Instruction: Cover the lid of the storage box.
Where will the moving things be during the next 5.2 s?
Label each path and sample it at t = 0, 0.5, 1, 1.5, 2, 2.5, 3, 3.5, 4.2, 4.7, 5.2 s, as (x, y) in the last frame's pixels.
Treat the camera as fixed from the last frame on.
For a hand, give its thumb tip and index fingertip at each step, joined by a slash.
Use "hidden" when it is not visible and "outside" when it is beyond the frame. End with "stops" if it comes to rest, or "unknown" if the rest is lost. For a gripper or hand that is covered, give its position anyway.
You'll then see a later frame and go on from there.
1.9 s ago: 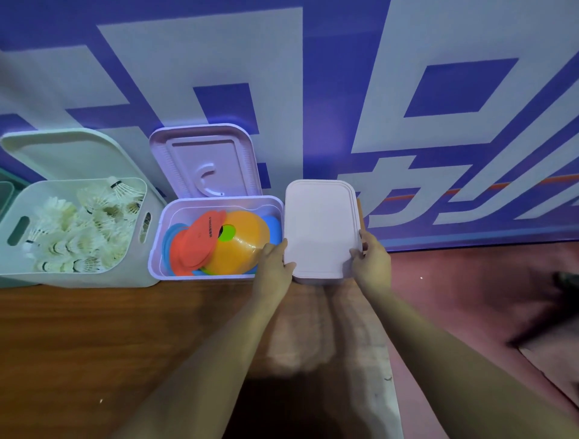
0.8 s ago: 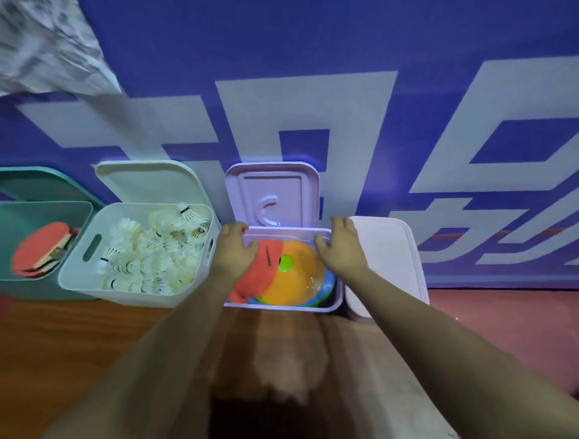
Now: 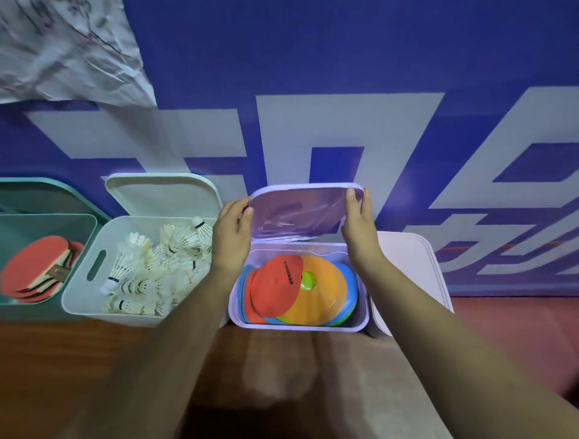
purple lid with handle: (300, 214) (310, 263) (303, 288) (296, 279) (295, 282) (297, 282) (304, 285) stops
white plastic lid: (166, 197) (166, 197) (166, 197) (166, 197) (166, 197) (166, 197) (166, 197) (166, 197) (146, 187) (87, 207) (79, 282)
left hand: (248, 208)/(252, 200) (272, 283)/(264, 270) (296, 336)/(282, 288) (276, 326)/(286, 296) (279, 336)/(287, 302) (299, 316)/(291, 281) (277, 293)/(268, 275) (118, 228)/(104, 210) (80, 178)/(86, 166) outside outside
right hand: (350, 188)/(361, 187) (357, 260)/(351, 252) (360, 274)/(358, 267) (357, 269)/(363, 258) (350, 276)/(358, 263) (344, 286)/(352, 269) (327, 281)/(340, 260) (201, 212)/(229, 193) (154, 172)/(198, 170) (133, 171)/(166, 189) (150, 271)/(160, 260)

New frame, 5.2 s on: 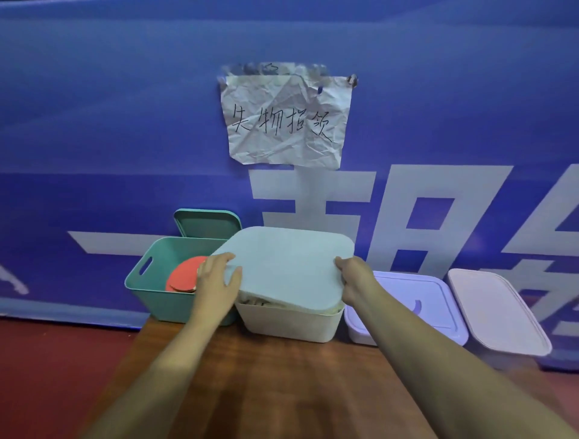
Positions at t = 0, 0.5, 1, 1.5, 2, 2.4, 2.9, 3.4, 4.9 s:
white plastic lid: (285, 267) (284, 275) (288, 277) stops
teal plastic lid: (209, 224) (209, 224) (209, 224) (209, 224) (209, 224) (209, 224) (209, 224) (216, 229) (164, 257)
left hand: (241, 270)/(235, 260) (240, 278)/(232, 275) (246, 280)/(234, 276) (247, 288)/(242, 273) (267, 281)/(262, 264) (252, 272)/(246, 259) (171, 234)/(162, 229) (182, 226)/(177, 223) (112, 263)/(93, 262)
right hand: (332, 262)/(331, 259) (330, 267)/(339, 268) (332, 271)/(341, 273) (332, 271)/(343, 270) (332, 273)/(340, 261) (319, 262)/(328, 252) (235, 230)/(250, 230) (222, 222)/(237, 227) (192, 244)/(201, 236)

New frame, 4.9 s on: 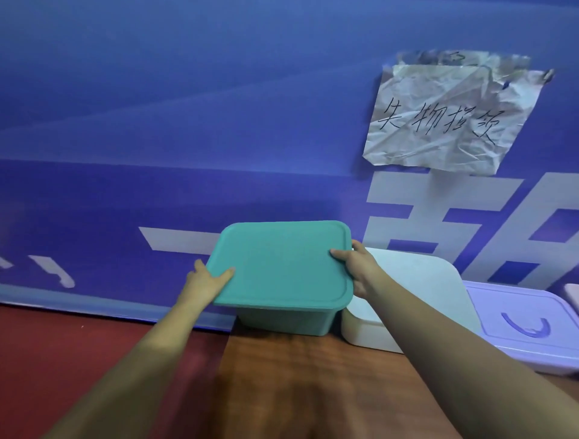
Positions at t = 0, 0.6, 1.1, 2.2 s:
left hand: (232, 270)/(203, 267) (249, 273)/(228, 270) (243, 272)/(230, 272) (259, 265)/(247, 257)
right hand: (331, 254)/(334, 245) (333, 270)/(340, 265) (328, 280)/(336, 271) (336, 263)/(347, 257)

